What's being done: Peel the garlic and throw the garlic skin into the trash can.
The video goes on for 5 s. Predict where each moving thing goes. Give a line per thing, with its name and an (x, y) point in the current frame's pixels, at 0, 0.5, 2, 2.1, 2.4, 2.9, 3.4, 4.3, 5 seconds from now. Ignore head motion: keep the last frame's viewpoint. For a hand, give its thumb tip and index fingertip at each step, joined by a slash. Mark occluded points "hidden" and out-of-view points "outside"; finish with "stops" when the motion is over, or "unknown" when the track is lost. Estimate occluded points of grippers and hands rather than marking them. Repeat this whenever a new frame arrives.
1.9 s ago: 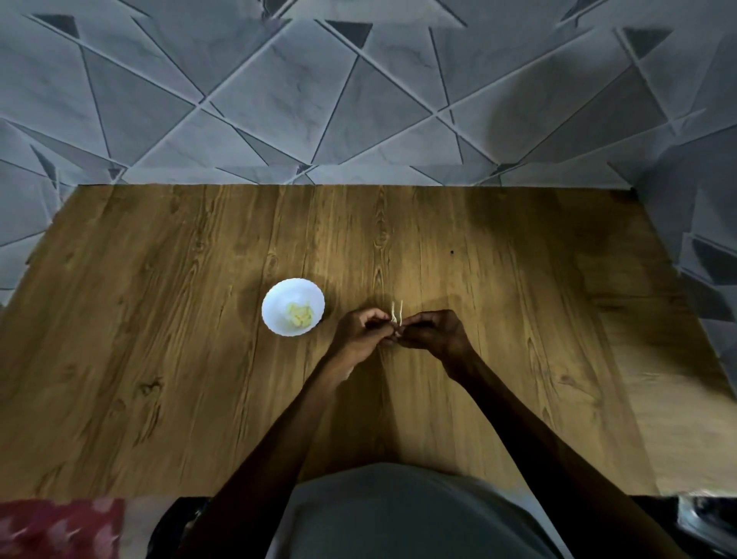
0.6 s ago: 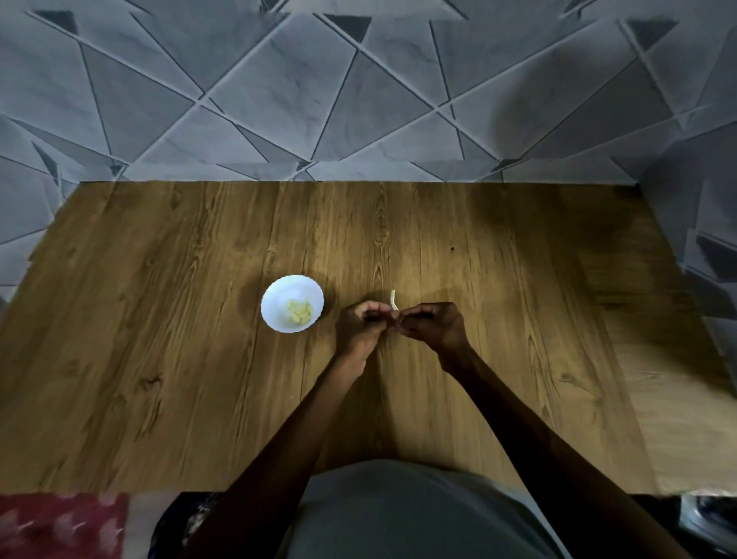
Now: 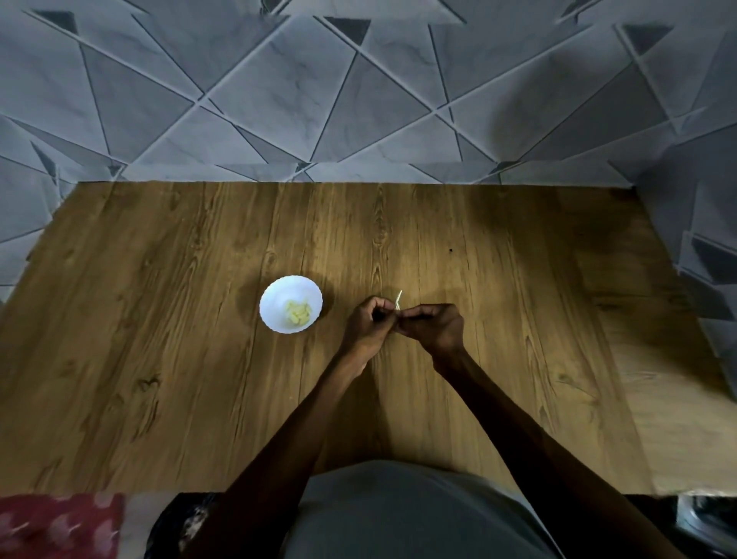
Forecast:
garlic clove: hidden hidden hidden hidden (384, 325) (395, 351) (396, 346) (398, 337) (390, 348)
left hand: (395, 312)/(396, 307) (395, 313)/(398, 307) (393, 326)/(393, 319) (388, 327)/(389, 320) (383, 334)/(390, 319) (399, 354)/(392, 341) (382, 365)/(372, 325) (393, 341)/(393, 338) (376, 348)/(382, 346)
right hand: (399, 321)/(399, 317) (400, 320)/(401, 314) (397, 320)/(403, 320) (405, 315)/(408, 317) (420, 316)/(412, 315) (404, 351)/(399, 344) (411, 350)/(408, 352) (405, 336)/(403, 333) (398, 346)/(395, 345)

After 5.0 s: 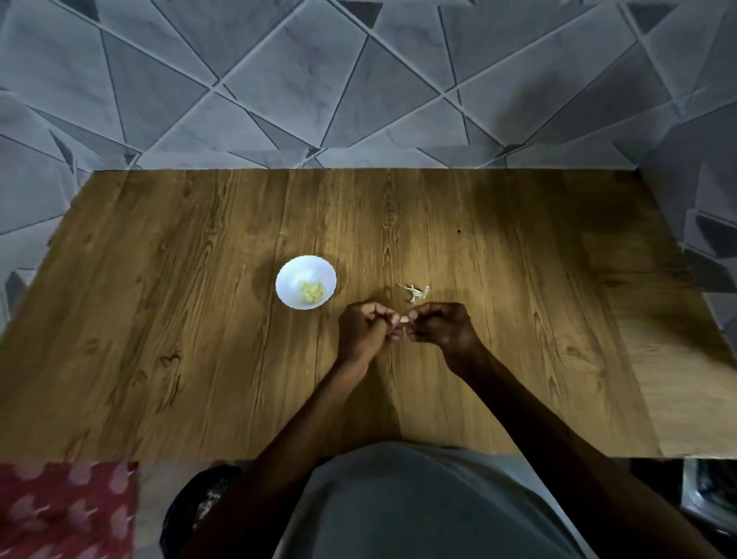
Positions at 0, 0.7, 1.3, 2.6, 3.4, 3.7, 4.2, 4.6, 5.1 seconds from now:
garlic clove: (404, 320) (402, 316) (402, 308) (408, 303) (412, 314) (410, 305) (403, 299) (409, 303) (401, 302)
left hand: (390, 320)/(396, 318) (390, 312)/(397, 311) (391, 320)/(397, 311) (402, 310)/(405, 292) (409, 315)/(408, 307) (397, 304)/(404, 303) (395, 307)/(401, 301) (396, 307)/(405, 305) (391, 304)/(398, 303)
right hand: (411, 318)/(408, 317) (408, 320)/(404, 317) (410, 301)/(408, 301) (416, 295)/(413, 294) (419, 310)/(415, 315) (416, 307)/(413, 304) (411, 292)/(408, 292) (419, 300)/(414, 302) (418, 321)/(416, 321)

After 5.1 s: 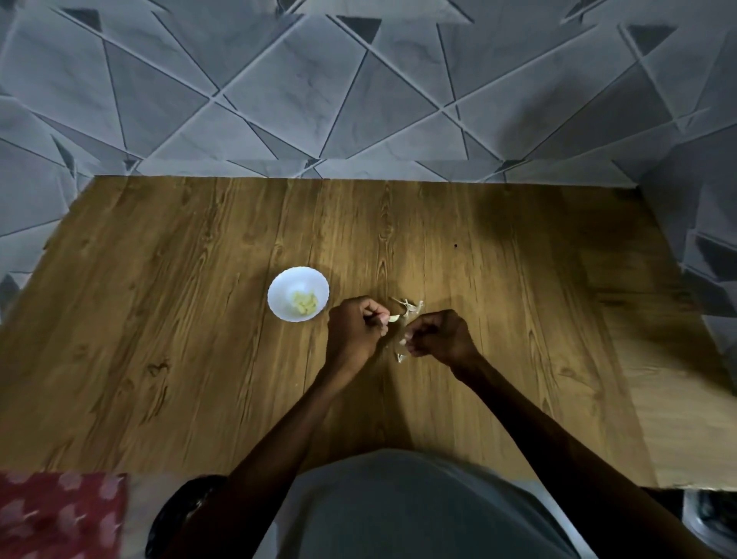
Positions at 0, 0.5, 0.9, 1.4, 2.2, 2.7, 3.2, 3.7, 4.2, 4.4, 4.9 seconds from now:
garlic clove: (393, 318) (397, 329) (390, 338) (355, 331) hidden hidden hidden (334, 339) stops
papery garlic skins: (400, 356) (400, 356) (400, 356) (400, 356) (400, 356) (400, 356) (391, 361) (383, 365) (374, 370) (376, 371) (325, 387)
left hand: (382, 320)/(389, 319) (399, 333)/(394, 324) (390, 340)/(389, 339) (353, 331)/(351, 337) (338, 342)/(340, 338) (354, 342)/(357, 335) (342, 349)/(347, 341) (356, 344)/(369, 346) (371, 351)/(386, 341) (374, 356)/(380, 355) (332, 363)/(349, 355)
right hand: (409, 338)/(407, 338) (403, 330)/(401, 323) (398, 335)/(397, 330) (406, 355)/(395, 337) (413, 348)/(398, 326) (407, 357)/(403, 352) (397, 373)/(387, 358) (412, 374)/(409, 366) (376, 366)/(364, 364) (393, 351)/(383, 353) (417, 399)/(401, 383)

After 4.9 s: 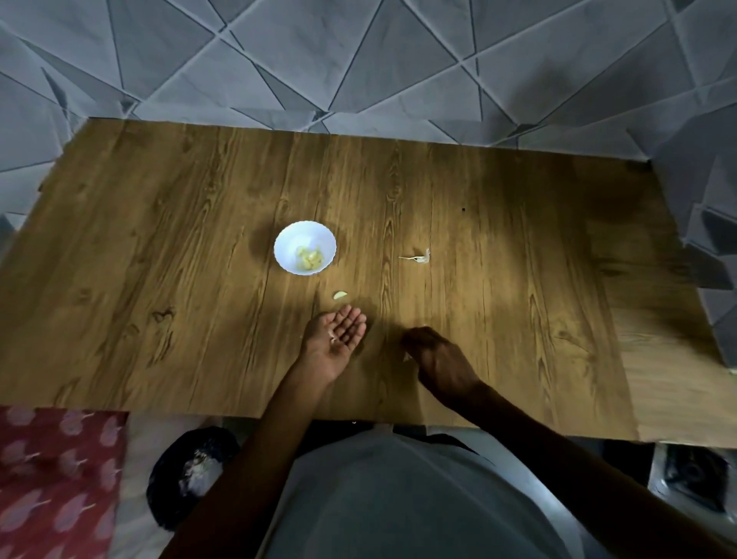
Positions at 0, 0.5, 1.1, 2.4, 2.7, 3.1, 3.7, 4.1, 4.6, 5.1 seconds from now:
papery garlic skins: (333, 337) (336, 346) (368, 344) (253, 338) (288, 332) (320, 325) (333, 336) (344, 343) (340, 344) (347, 347)
left hand: (338, 317)/(355, 310) (339, 325)/(357, 318) (364, 326)/(375, 321) (257, 327)/(258, 318) (287, 319)/(294, 311) (317, 312)/(327, 305) (330, 320)/(339, 314) (340, 325)/(351, 319) (336, 327)/(347, 321) (341, 332)/(352, 325)
right hand: (420, 354)/(405, 339) (409, 382)/(406, 362) (366, 337)/(353, 337) (334, 366)/(332, 367) (398, 325)/(393, 317) (409, 373)/(401, 348) (442, 330)/(436, 307) (420, 367)/(409, 350) (421, 360)/(408, 351) (420, 360)/(416, 349)

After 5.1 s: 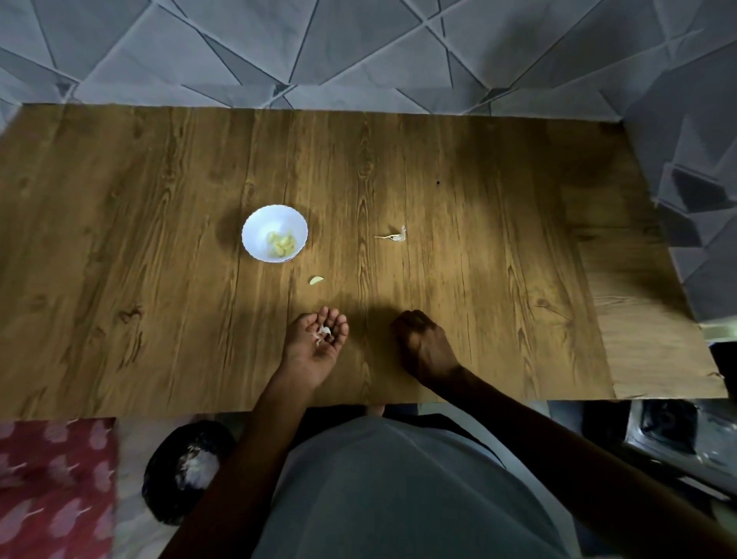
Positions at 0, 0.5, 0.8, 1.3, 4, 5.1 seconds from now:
papery garlic skins: (324, 333) (355, 332) (356, 325) (315, 328) hidden hidden
left hand: (319, 317)/(329, 309) (355, 315)/(365, 313) (357, 311)/(361, 306) (312, 312)/(323, 303) (98, 523)/(98, 514) (303, 286)/(312, 274)
right hand: (401, 339)/(397, 328) (358, 329)/(347, 328) (372, 310)/(362, 314) (410, 329)/(401, 325) (111, 503)/(117, 501) (344, 300)/(335, 297)

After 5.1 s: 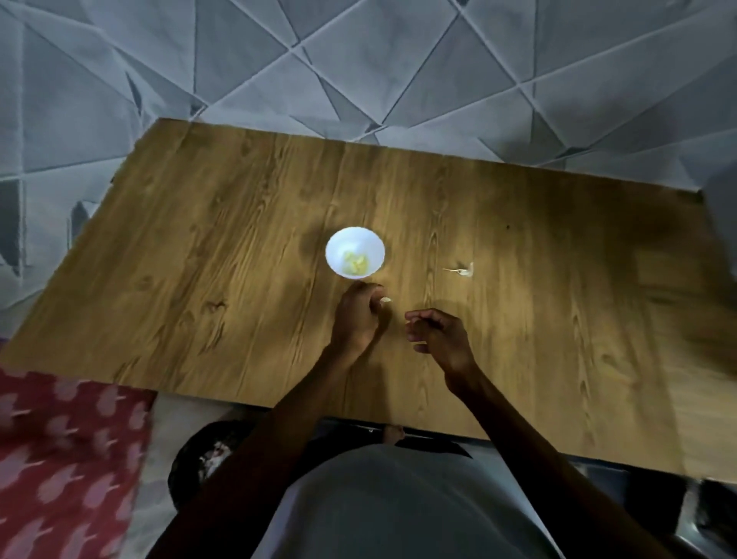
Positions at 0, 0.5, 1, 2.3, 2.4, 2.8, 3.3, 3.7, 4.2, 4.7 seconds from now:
garlic bulb remnant with dry stalk: (463, 271) (463, 271) (471, 271) (441, 268) (441, 268) (446, 267) (439, 262) (449, 270) stops
left hand: (376, 304)/(384, 294) (352, 254)/(359, 255) (401, 265)/(410, 269) (440, 273)/(441, 273) (440, 272)/(441, 270) (430, 273)/(430, 275) (420, 269)/(422, 276) (421, 281)/(420, 280) (408, 313)/(407, 284) (409, 312)/(406, 284)
right hand: (415, 322)/(407, 318) (422, 297)/(415, 296) (480, 272)/(476, 262) (451, 275)/(450, 273) (452, 273)/(451, 271) (450, 269)/(452, 269) (434, 282)/(429, 272) (443, 287)/(440, 287) (444, 301)/(442, 299) (444, 302)/(440, 305)

